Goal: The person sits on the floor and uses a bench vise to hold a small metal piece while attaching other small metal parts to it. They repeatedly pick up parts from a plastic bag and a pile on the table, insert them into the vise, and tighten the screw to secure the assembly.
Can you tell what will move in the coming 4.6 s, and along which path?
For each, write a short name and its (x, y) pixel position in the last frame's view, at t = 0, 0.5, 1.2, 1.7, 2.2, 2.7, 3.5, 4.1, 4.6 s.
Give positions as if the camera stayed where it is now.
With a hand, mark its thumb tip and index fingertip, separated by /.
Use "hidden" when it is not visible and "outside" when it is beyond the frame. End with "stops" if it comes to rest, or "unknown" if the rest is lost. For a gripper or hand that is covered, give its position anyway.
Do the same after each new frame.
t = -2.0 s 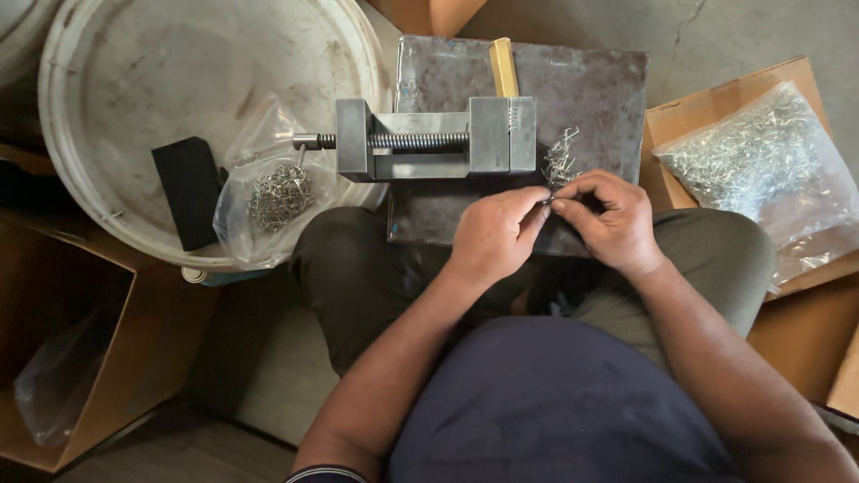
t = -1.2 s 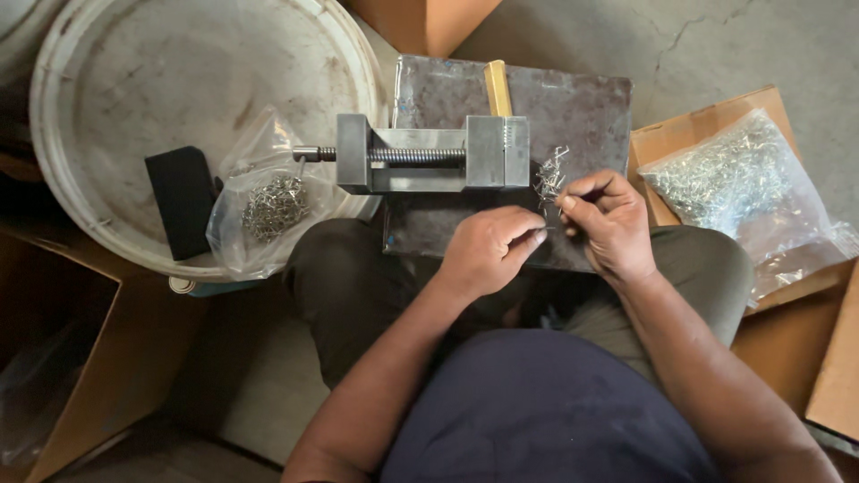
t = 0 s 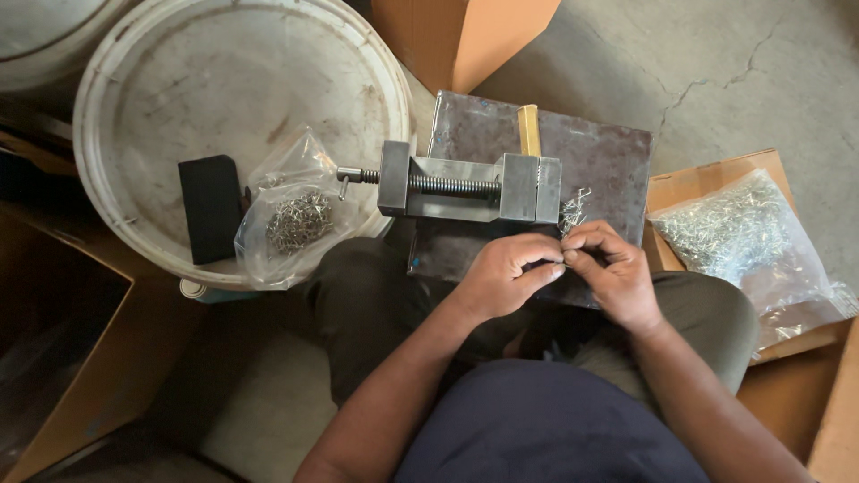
small bent metal pin: (561, 250) (573, 198) (541, 171) hidden hidden hidden hidden hidden hidden
right hand: (569, 255)/(568, 248) (583, 200)/(586, 192) (553, 171)/(554, 165) (596, 221)/(584, 215) (556, 264)/(567, 253) (562, 262)/(564, 258) (579, 253)/(573, 237) (572, 259)/(564, 259) (573, 256)/(570, 251)

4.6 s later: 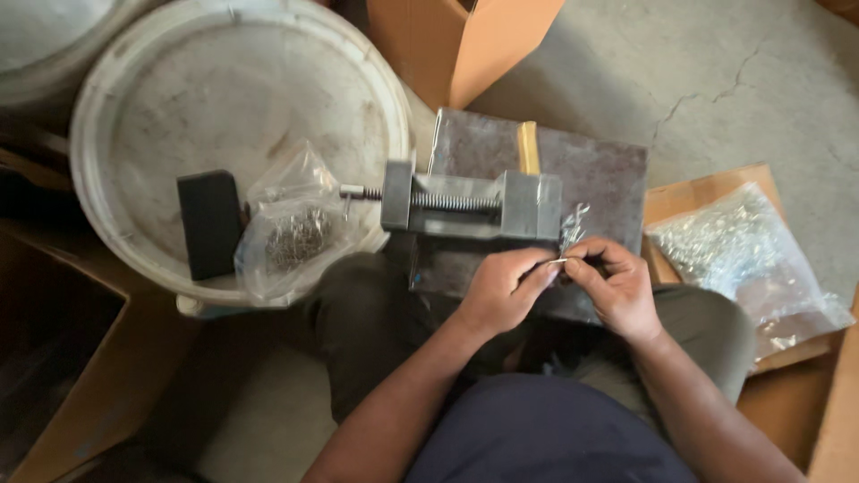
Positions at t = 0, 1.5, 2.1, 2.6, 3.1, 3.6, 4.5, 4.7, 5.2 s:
small bent metal pin: (558, 260) (547, 198) hidden hidden hidden hidden hidden hidden hidden
small bent metal pin: hidden hidden hidden (573, 266) (572, 272) (563, 277) (551, 201) (546, 198) (544, 195)
left hand: (552, 272)/(556, 264) (570, 275)/(569, 264) (547, 269)/(540, 269) (555, 274)/(547, 269) (582, 292)/(567, 274) (565, 282)/(557, 284) (564, 276)/(560, 262) stops
right hand: (572, 267)/(569, 262) (558, 201)/(561, 190) (588, 272)/(589, 260) (577, 273)/(577, 262) (579, 270)/(585, 264) (574, 285)/(574, 277) (560, 205)/(567, 197) (556, 202)/(561, 194) (557, 200)/(556, 189)

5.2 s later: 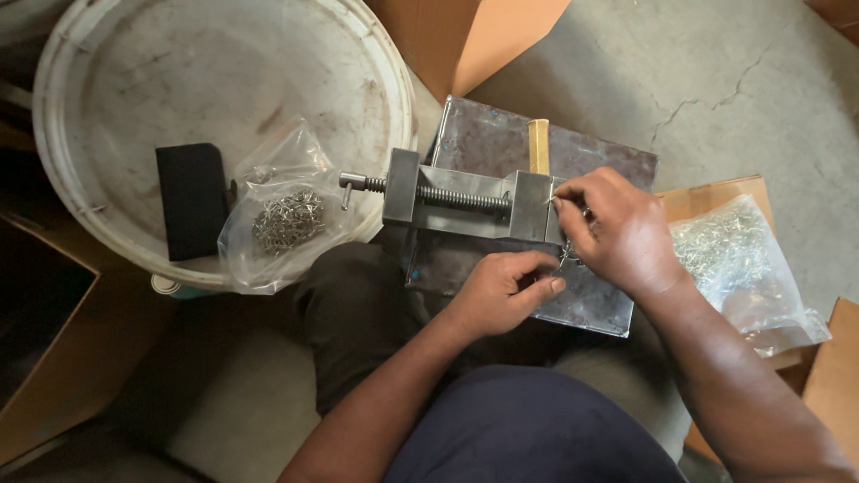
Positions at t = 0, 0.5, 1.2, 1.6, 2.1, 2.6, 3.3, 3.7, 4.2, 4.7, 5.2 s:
small bent metal pin: hidden hidden hidden hidden hidden hidden hidden (552, 298) (557, 268) (558, 264) (568, 256)
left hand: (560, 286)/(557, 270) (559, 287)/(558, 270) (562, 286)/(560, 268) (560, 285)/(559, 271) (555, 287)/(552, 273) (543, 300)/(536, 283) (546, 312)/(538, 294) (564, 325)/(556, 307) (556, 278)/(554, 275) (565, 277)/(557, 278) (548, 264)/(538, 279)
right hand: (564, 206)/(564, 194) (562, 200)/(566, 191) (561, 199)/(562, 190) (596, 207)/(597, 193) (604, 263)/(603, 249) (588, 278)/(593, 270) (585, 280)/(589, 276) (560, 293)/(562, 288) (565, 274)/(558, 267) (561, 272)/(558, 267) (579, 256)/(581, 252)

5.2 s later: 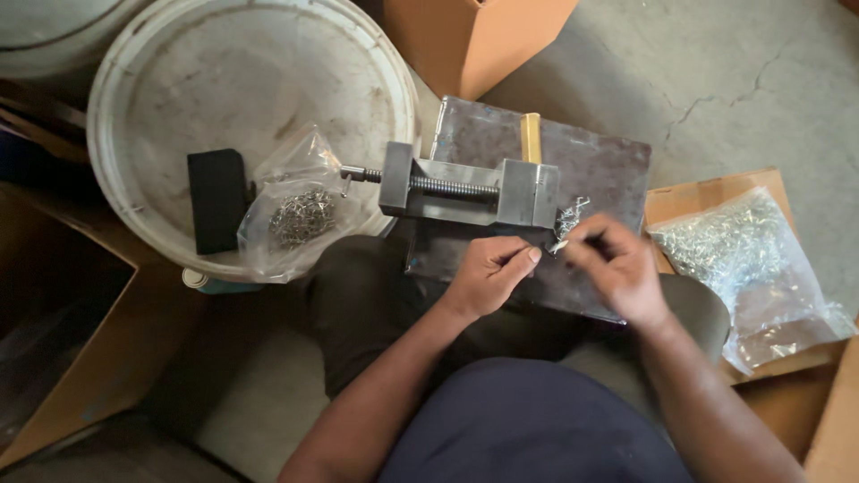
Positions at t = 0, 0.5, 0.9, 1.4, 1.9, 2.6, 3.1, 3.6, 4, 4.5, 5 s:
small bent metal pin: (557, 247) (537, 186) hidden hidden hidden hidden hidden hidden hidden hidden hidden
small bent metal pin: hidden hidden hidden (544, 261) (546, 191) hidden hidden hidden hidden hidden hidden
small bent metal pin: hidden hidden hidden hidden hidden hidden hidden hidden (556, 264) (556, 263) (554, 198)
left hand: (537, 255)/(531, 271) (541, 258)/(540, 258) (538, 255)/(540, 256) (539, 258)/(538, 268) (539, 256)/(539, 261) (537, 260)/(536, 261) (540, 264)/(530, 273) (549, 265)/(541, 266) (567, 281)/(558, 272) (553, 273)/(547, 271) (552, 268)/(551, 262)
right hand: (567, 247)/(569, 243) (551, 189)/(551, 180) (571, 212)/(576, 199) (547, 268)/(556, 258) (561, 198)/(564, 190) (587, 211)/(589, 200) (568, 253)/(570, 241) (564, 253)/(566, 244) (564, 263)/(562, 260) (569, 268)/(565, 260) (571, 199)/(573, 191)

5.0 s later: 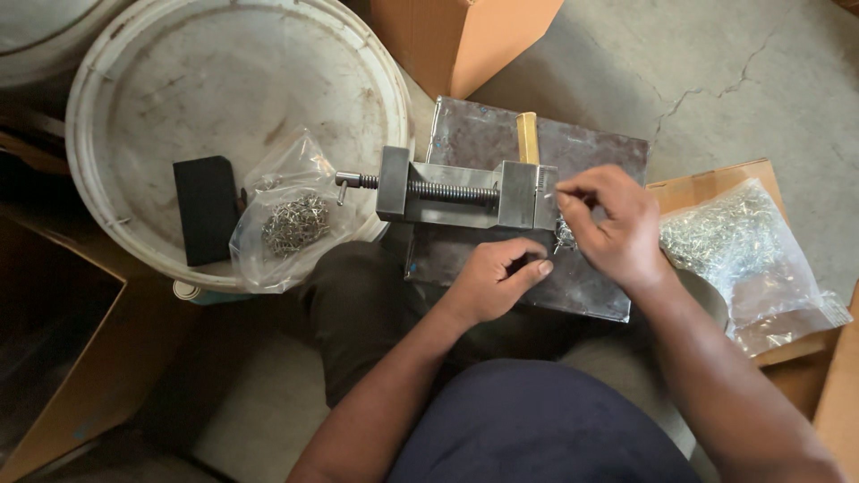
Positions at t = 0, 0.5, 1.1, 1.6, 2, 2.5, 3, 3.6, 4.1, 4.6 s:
small bent metal pin: hidden hidden hidden hidden (580, 242) (555, 263) (548, 259) (547, 193) (543, 191) hidden
right hand: (566, 196)/(568, 188) (555, 187)/(554, 178) (598, 199)/(597, 186) (591, 244)/(594, 234) (587, 245)/(592, 240) (568, 261)/(561, 264) (556, 269)/(557, 259) (562, 195)/(564, 189) (554, 194)/(552, 182) (597, 245)/(599, 235)

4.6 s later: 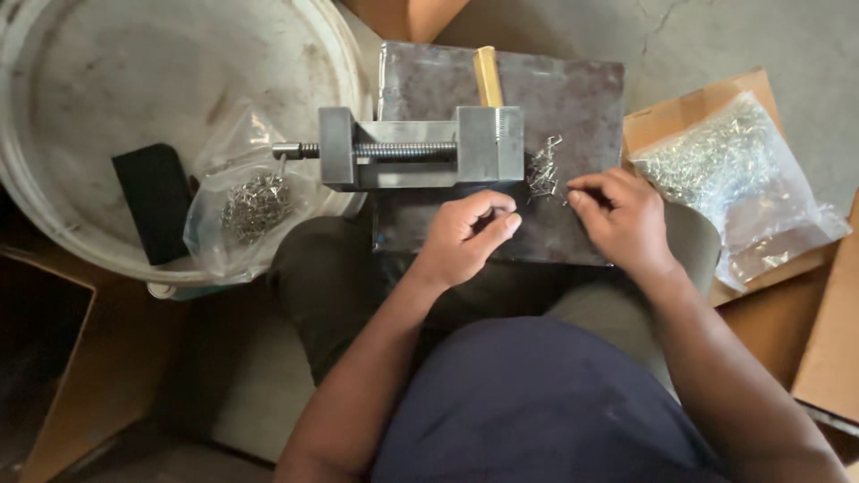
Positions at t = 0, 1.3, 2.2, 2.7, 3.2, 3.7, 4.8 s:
small bent metal pin: hidden (519, 220) (503, 149) (501, 145) (501, 138) hidden hidden
left hand: (512, 220)/(511, 213) (511, 218)/(517, 234) (520, 228)/(519, 224) (521, 230)/(519, 225) (519, 230)/(517, 224) (520, 203)/(511, 160) (522, 141)/(524, 97)
right hand: (573, 191)/(574, 180) (527, 226)/(533, 214) (515, 149)/(519, 142) (513, 147)/(518, 140) (509, 144)/(509, 130) (579, 203)/(584, 188) (580, 210)/(582, 196)

